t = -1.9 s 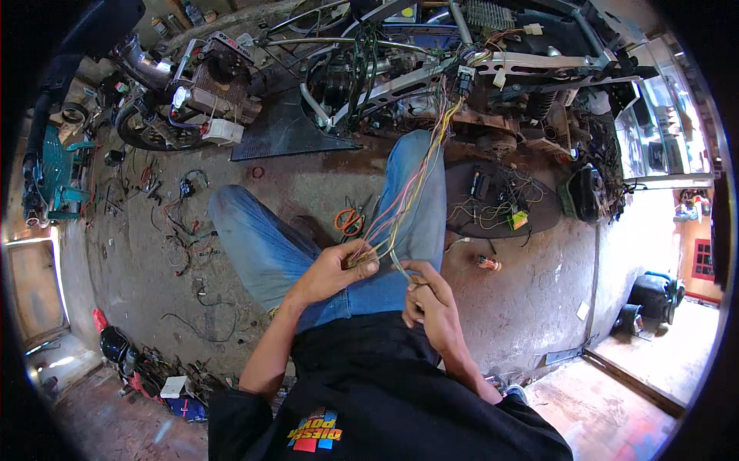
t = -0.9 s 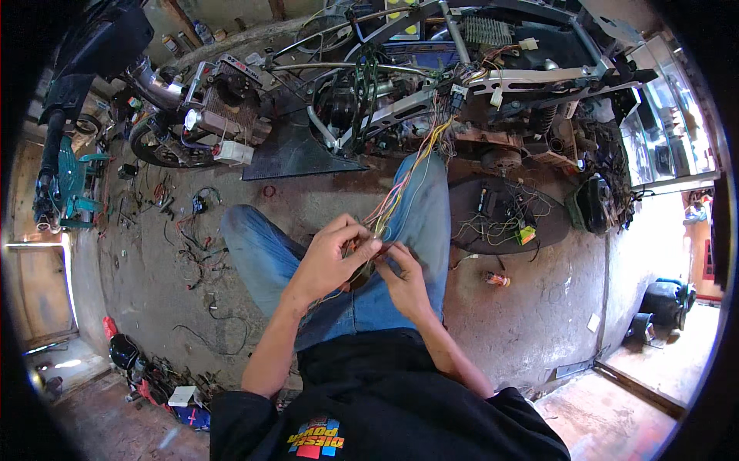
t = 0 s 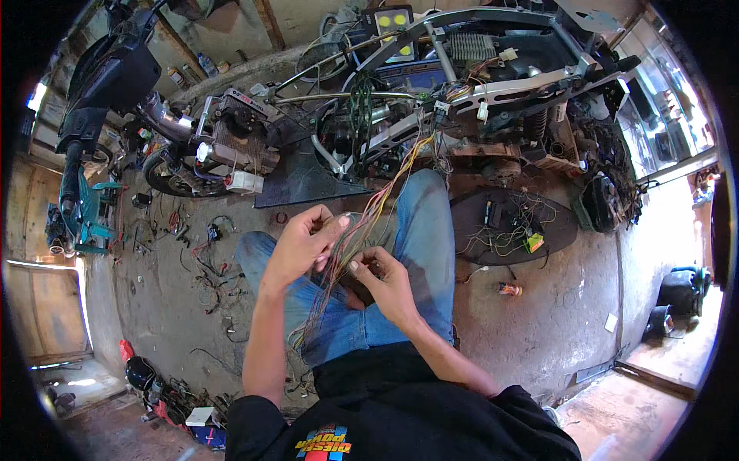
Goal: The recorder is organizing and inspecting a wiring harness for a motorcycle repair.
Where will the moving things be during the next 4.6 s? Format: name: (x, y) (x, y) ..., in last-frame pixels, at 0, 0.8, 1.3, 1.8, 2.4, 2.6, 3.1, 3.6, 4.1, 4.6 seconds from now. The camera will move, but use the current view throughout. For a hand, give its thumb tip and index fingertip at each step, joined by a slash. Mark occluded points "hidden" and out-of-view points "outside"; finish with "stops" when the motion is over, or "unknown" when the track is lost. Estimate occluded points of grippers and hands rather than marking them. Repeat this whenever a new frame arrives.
multicolored wiring harness: (367, 221) (392, 239) (385, 242) (377, 252) (382, 253) (384, 253) (390, 252) (386, 253) stops
left hand: (344, 220)/(334, 234) (386, 279)/(383, 260) (381, 276)/(384, 273) (344, 261)/(363, 283) (360, 285)/(365, 283) (362, 286)/(365, 285) (370, 287)/(372, 291) (357, 280)/(365, 291) (360, 283)/(368, 286) (365, 282)/(372, 288)
right hand: (356, 265)/(358, 257) (440, 250)/(436, 251) (449, 219)/(447, 220) (449, 219)/(452, 216) (454, 222)/(456, 223) (456, 224)/(455, 225) (453, 233)/(451, 236) (452, 233)/(450, 235) (452, 231)/(449, 234) (454, 219)/(451, 224)

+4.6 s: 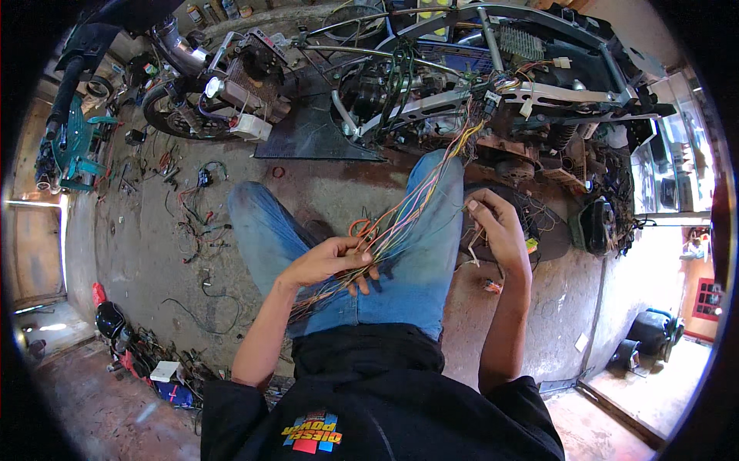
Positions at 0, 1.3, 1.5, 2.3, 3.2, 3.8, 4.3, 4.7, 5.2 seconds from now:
multicolored wiring harness: (393, 226) (406, 224) (405, 225) (395, 216) (421, 204) (409, 204) (406, 208) (375, 174) (386, 197)
white cigarette: (473, 256) (442, 274) hidden hidden hidden hidden hidden (421, 318) hidden
left hand: (368, 255)/(372, 261) (369, 262)/(375, 269) (370, 262)/(373, 266) (332, 294)/(328, 301) (437, 203)/(434, 216) (417, 214)/(399, 229) (417, 207)/(400, 222) (390, 174)/(372, 190) (406, 191)/(389, 210)
right hand: (472, 206)/(467, 210) (431, 234)/(434, 244) (420, 235)/(421, 245) (431, 229)/(433, 237) (416, 241)/(416, 239) (409, 244)/(415, 241) (415, 250)/(415, 246) (429, 316)/(424, 314) (448, 275)/(457, 258)

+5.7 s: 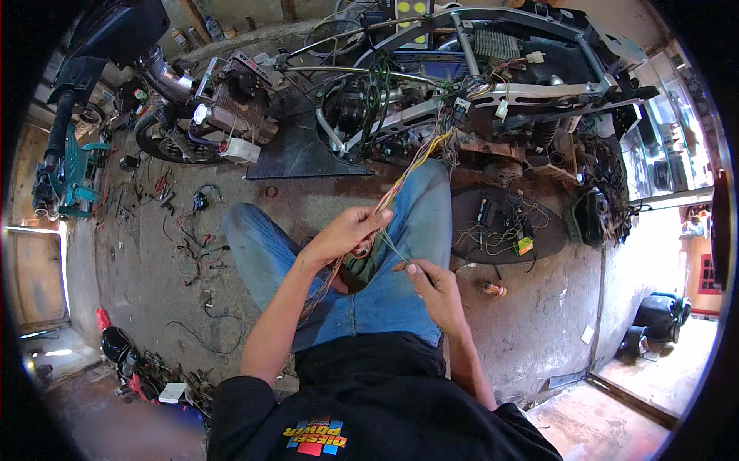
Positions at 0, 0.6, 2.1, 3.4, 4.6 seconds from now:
multicolored wiring harness: (375, 214) (376, 223) (354, 232) (362, 229) (340, 231)
left hand: (390, 213)/(378, 232) (356, 214)/(360, 193) (319, 334)/(314, 330) (322, 275)/(317, 284) (269, 235)/(280, 263)
right hand: (408, 269)/(399, 270) (428, 259)/(421, 257) (368, 253)/(355, 264) (448, 191)/(424, 198) (296, 306)/(295, 301)

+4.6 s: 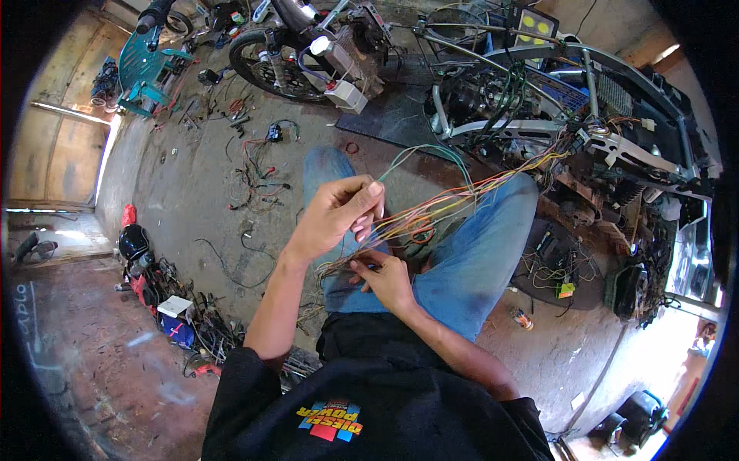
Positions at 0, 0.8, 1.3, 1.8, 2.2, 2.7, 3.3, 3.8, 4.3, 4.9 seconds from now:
multicolored wiring harness: (434, 207) (446, 207) (449, 208) (439, 211) (442, 208) (438, 210) (441, 216) (444, 215) (450, 210) (442, 212)
left hand: (378, 184)/(374, 216) (418, 202)/(412, 227) (436, 238)/(434, 238) (322, 204)/(334, 198) (357, 252)/(367, 247) (357, 244)/(360, 243) (346, 260)/(357, 257) (346, 267)/(356, 261) (335, 269)/(333, 264) (315, 281)/(309, 275)
right hand: (354, 265)/(352, 260) (375, 276)/(375, 270) (394, 249)/(398, 246) (394, 240)/(393, 221) (390, 241)/(389, 218) (386, 250)/(383, 237) (404, 233)/(395, 230) (414, 234)/(403, 231) (390, 242)/(381, 239) (384, 248)/(378, 244)

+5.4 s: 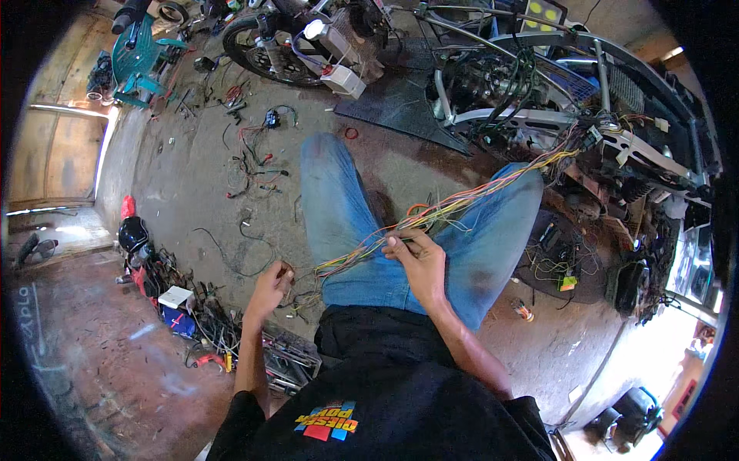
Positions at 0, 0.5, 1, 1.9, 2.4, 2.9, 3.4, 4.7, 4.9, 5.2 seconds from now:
multicolored wiring harness: (433, 213) (433, 214) (435, 213) (444, 210) (442, 212) (441, 208) (453, 204) stops
left hand: (293, 273)/(288, 275) (272, 263)/(271, 275) (326, 248)/(324, 237) (359, 265)/(356, 255) (330, 299)/(314, 304) (310, 290)/(301, 291) (392, 246)/(394, 219) (442, 249)/(446, 225) (444, 246)/(450, 230) (439, 244)/(444, 231)
right hand: (394, 240)/(392, 236) (383, 245)/(388, 241) (396, 244)/(399, 239) (366, 259)/(373, 254) (391, 253)/(385, 249) (395, 235)/(384, 231) (415, 243)/(408, 239) (461, 233)/(449, 231) (463, 234)/(451, 233) (454, 239)/(454, 235)

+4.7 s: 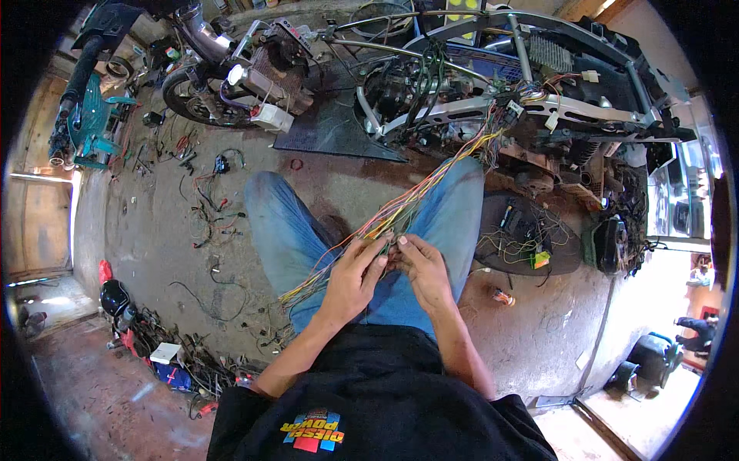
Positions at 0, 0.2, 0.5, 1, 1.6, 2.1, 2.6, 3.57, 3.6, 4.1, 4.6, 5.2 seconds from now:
multicolored wiring harness: (390, 214) (393, 211) (391, 213) (388, 216) (392, 218) (385, 212) (389, 212) (415, 200) (415, 198) (414, 198) (414, 197) (422, 204)
left hand: (387, 259)/(387, 235) (389, 256)/(392, 238) (385, 255)/(387, 241) (353, 245)/(355, 234) (355, 244)/(357, 237) (347, 237)/(343, 231) (353, 239)/(351, 241) (374, 237)/(373, 226) (374, 236)/(374, 226) (377, 217)/(375, 232) (375, 218)/(373, 229) (382, 238)/(380, 244)
right hand: (405, 239)/(394, 240) (407, 240)/(397, 241) (400, 247)/(400, 243) (397, 254)/(399, 246) (401, 248)/(402, 243) (398, 242)/(396, 236) (390, 241)/(389, 229) (386, 235)/(393, 216) (388, 234)/(396, 216) (390, 231)/(404, 216) (405, 222)/(414, 207) (461, 292)/(458, 288)

